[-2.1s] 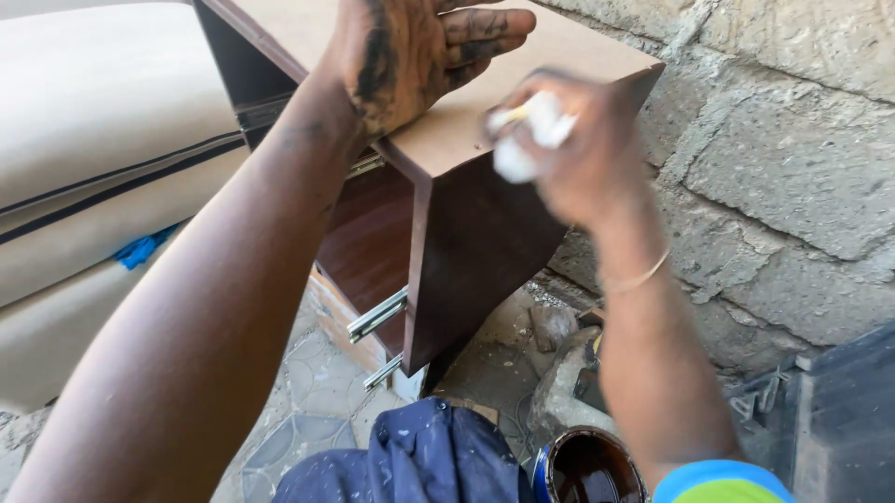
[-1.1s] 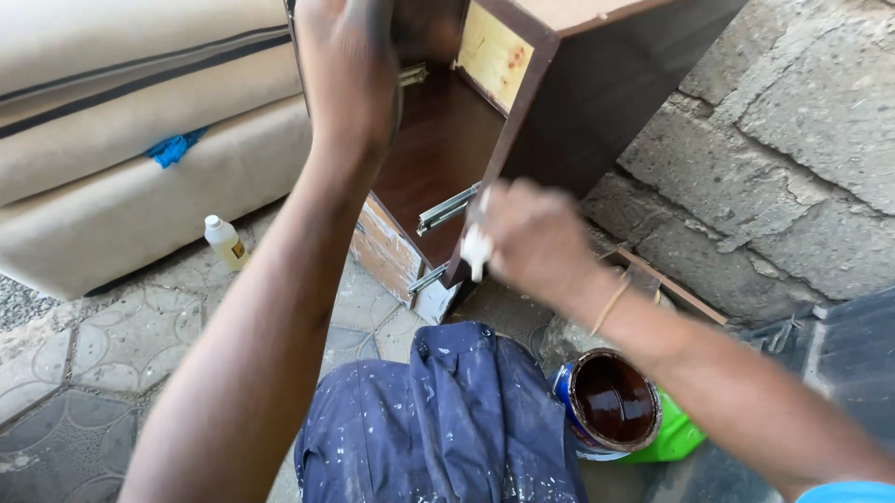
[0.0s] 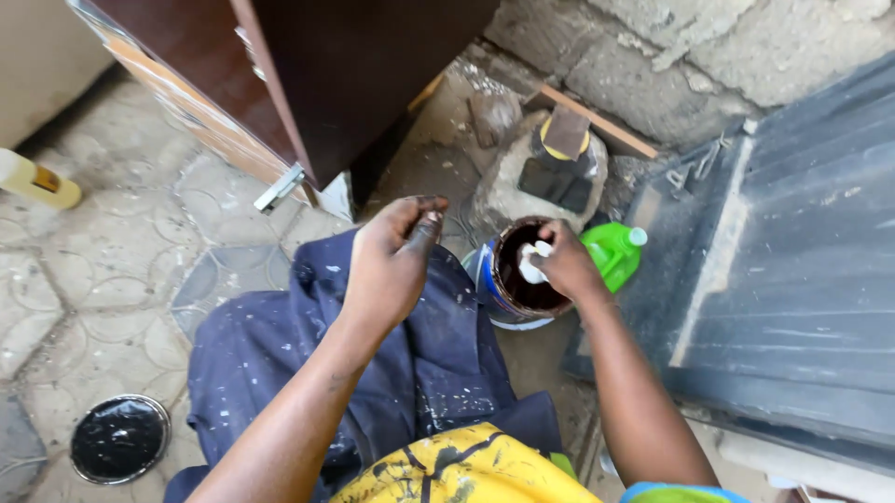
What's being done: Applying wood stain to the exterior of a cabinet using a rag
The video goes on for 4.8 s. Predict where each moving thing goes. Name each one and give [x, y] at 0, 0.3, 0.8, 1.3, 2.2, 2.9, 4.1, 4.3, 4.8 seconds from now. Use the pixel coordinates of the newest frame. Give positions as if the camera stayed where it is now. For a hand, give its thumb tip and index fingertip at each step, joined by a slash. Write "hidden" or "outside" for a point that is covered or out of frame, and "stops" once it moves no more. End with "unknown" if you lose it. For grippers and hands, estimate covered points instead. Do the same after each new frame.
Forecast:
open blue can of wood stain: [523, 274] [523, 274] [523, 274] [537, 269] [535, 266] stops
left hand: [430, 216]/[443, 202] [459, 223]/[467, 211] [453, 224]/[465, 216] [492, 251]/[497, 255] [495, 254]/[492, 256] [485, 250]/[488, 260] [486, 257]/[493, 264] [488, 256]/[494, 262] [491, 246]/[495, 255]
right hand: [529, 257]/[543, 243] [523, 256]/[519, 253] [524, 255]/[525, 255] [524, 265]/[524, 269] [521, 258]/[527, 259] [523, 249]/[525, 260] [533, 262]/[529, 264] [525, 261]/[527, 266] [517, 255]/[519, 253]

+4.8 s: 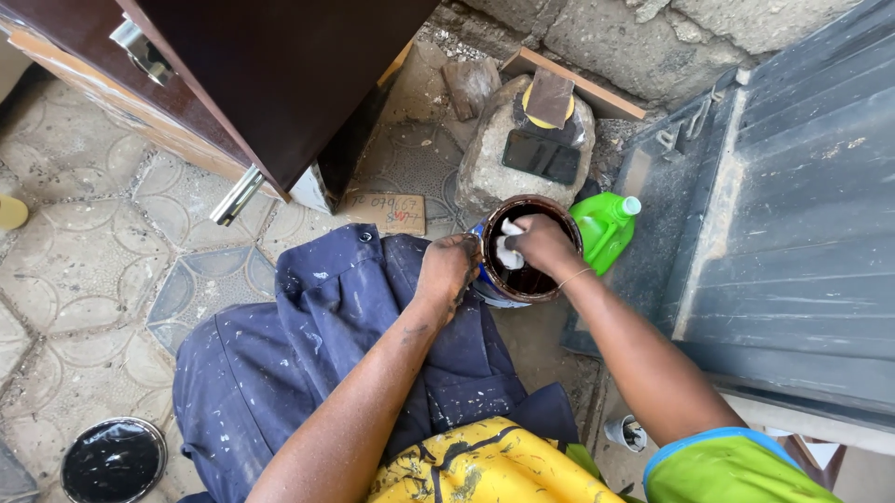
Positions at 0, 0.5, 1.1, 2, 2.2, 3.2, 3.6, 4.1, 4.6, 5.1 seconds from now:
stain-soaked white rag pad: [509, 246] [506, 249] [518, 258] [519, 249] [518, 250] [388, 115] [345, 165] outside [336, 193] outside
open blue can of wood stain: [527, 253] [526, 251] [526, 253] [530, 251] [530, 250] [573, 221] stops
left hand: [477, 241]/[481, 252] [473, 242]/[482, 253] [476, 244]/[485, 250] [475, 244]/[486, 250] [475, 243]/[486, 251] [281, 187]/[263, 142] [287, 195]/[292, 170] [282, 191]/[284, 156] [285, 192]/[287, 158] [275, 195]/[275, 159]
right hand: [505, 242]/[508, 239] [510, 242]/[508, 243] [515, 248]/[515, 256] [513, 241]/[518, 249] [512, 242]/[516, 251] [382, 112]/[386, 95] [346, 156]/[348, 151] outside [338, 197]/[335, 190] outside

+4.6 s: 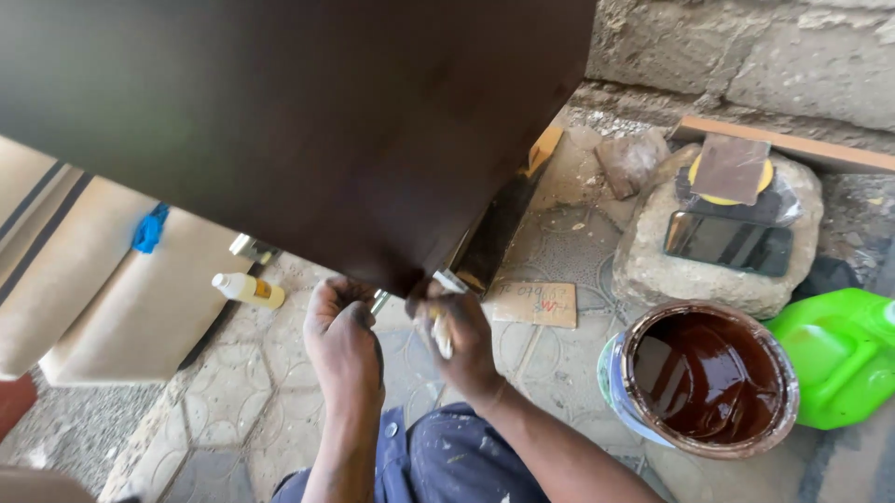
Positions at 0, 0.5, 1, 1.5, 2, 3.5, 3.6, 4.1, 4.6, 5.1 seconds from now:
stain-soaked white rag pad: [432, 310] [585, 96] [547, 121] [540, 120] [501, 158] [772, 323] [765, 315] [756, 323] [663, 330] [654, 328]
open blue can of wood stain: [698, 380] [698, 380] [698, 380] [698, 380] [698, 380] [682, 351] [683, 346] [678, 337] [667, 339] [668, 341]
left hand: [368, 321]/[369, 291] [364, 321]/[364, 291] [348, 311]/[361, 294] [348, 318]/[362, 298] [315, 292]/[357, 279] [577, 308]/[606, 353] [582, 327]/[614, 376] [603, 308]/[627, 336] [614, 321]/[616, 302] [617, 322]/[630, 299]
right hand: [435, 313]/[430, 308] [569, 103]/[586, 89] [547, 116]/[539, 123] [533, 123]/[548, 106] [503, 153]/[500, 148] [774, 314]/[790, 311] [768, 305]/[778, 299] [756, 311]/[771, 312] [664, 324]/[663, 315] [662, 324]/[657, 320]

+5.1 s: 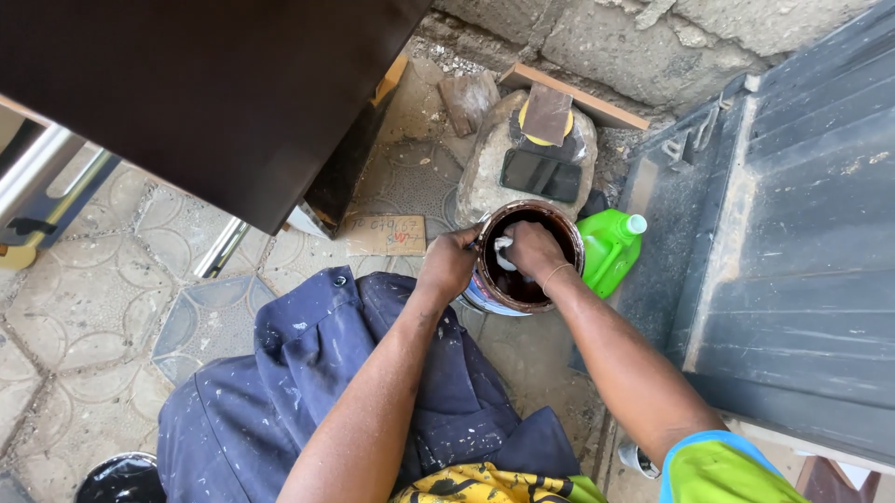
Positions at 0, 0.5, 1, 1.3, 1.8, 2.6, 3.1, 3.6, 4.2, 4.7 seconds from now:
stain-soaked white rag pad: [503, 250] [529, 255] [516, 258] [519, 247] [410, 101] [364, 83] [365, 95] outside [383, 37] [230, 237]
left hand: [482, 247]/[491, 227] [462, 240]/[467, 232] [463, 248]/[471, 241] [460, 240]/[469, 236] [364, 205]/[375, 186] [96, 184]/[3, 58] [96, 219]/[26, 70] [80, 215]/[32, 44] [63, 237]/[71, 88] outside/[71, 125]
right hand: [510, 246]/[505, 244] [529, 245]/[527, 251] [508, 247]/[514, 254] [513, 229]/[526, 242] [412, 96]/[434, 94] [354, 77]/[376, 60] [351, 83]/[388, 53] outside [371, 24]/[368, 18] [223, 203]/[243, 180]

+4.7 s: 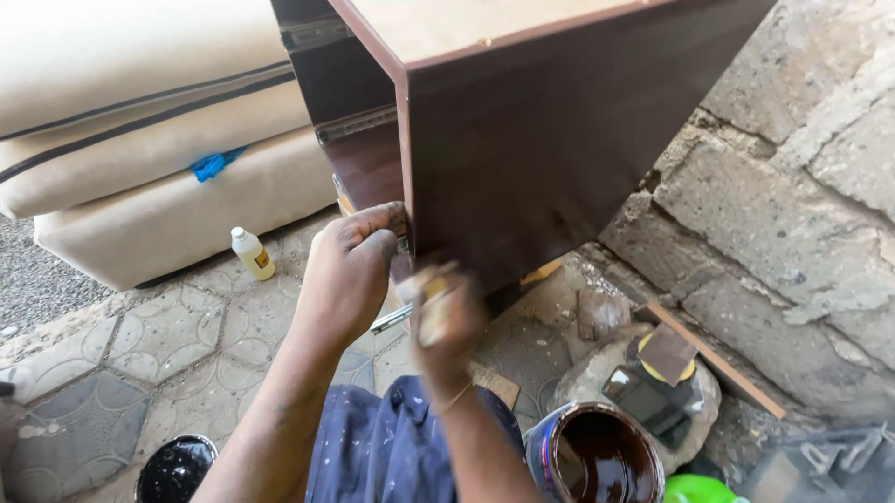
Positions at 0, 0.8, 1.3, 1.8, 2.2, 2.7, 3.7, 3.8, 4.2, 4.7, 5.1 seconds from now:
stain-soaked white rag pad: [427, 295] [423, 294] [546, 377] [586, 441] [584, 447] [595, 455] [596, 404] [583, 369] [567, 255] [586, 224] [490, 234]
left hand: [394, 243]/[434, 224] [385, 237]/[420, 232] [345, 230]/[331, 181] [514, 388]/[532, 380] [498, 371]/[515, 363] [503, 368]/[520, 363] [388, 294]/[395, 271] [374, 250]/[378, 216] [408, 207]/[430, 241] [409, 209]/[430, 217] [419, 190]/[447, 211]
right hand: [434, 278]/[450, 272] [424, 291]/[453, 272] [536, 376]/[553, 367] [588, 441]/[594, 427] [592, 446]/[591, 443] [596, 447]/[598, 452] [607, 393]/[598, 405] [605, 360]/[580, 358] [576, 265]/[580, 247] [572, 220]/[584, 209] [496, 220]/[512, 211]

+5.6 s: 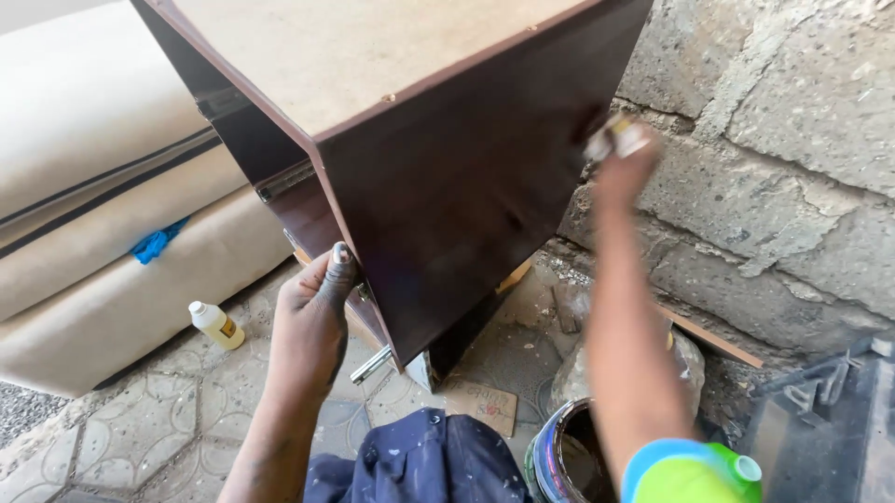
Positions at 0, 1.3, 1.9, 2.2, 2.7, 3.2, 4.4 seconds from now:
stain-soaked white rag pad: [610, 137] [441, 261] [367, 340] [561, 143] [450, 231] [561, 179] [357, 294]
left hand: [341, 258]/[374, 265] [256, 208]/[382, 239] [237, 215]/[380, 243] [255, 207]/[386, 240] [251, 218]/[380, 242] [247, 213]/[386, 244] [231, 220]/[362, 252]
right hand: [600, 134]/[608, 132] [446, 246]/[441, 254] [422, 287]/[441, 276] [559, 143]/[553, 144] [451, 211]/[454, 211] [559, 159]/[591, 161] [362, 289]/[371, 283]

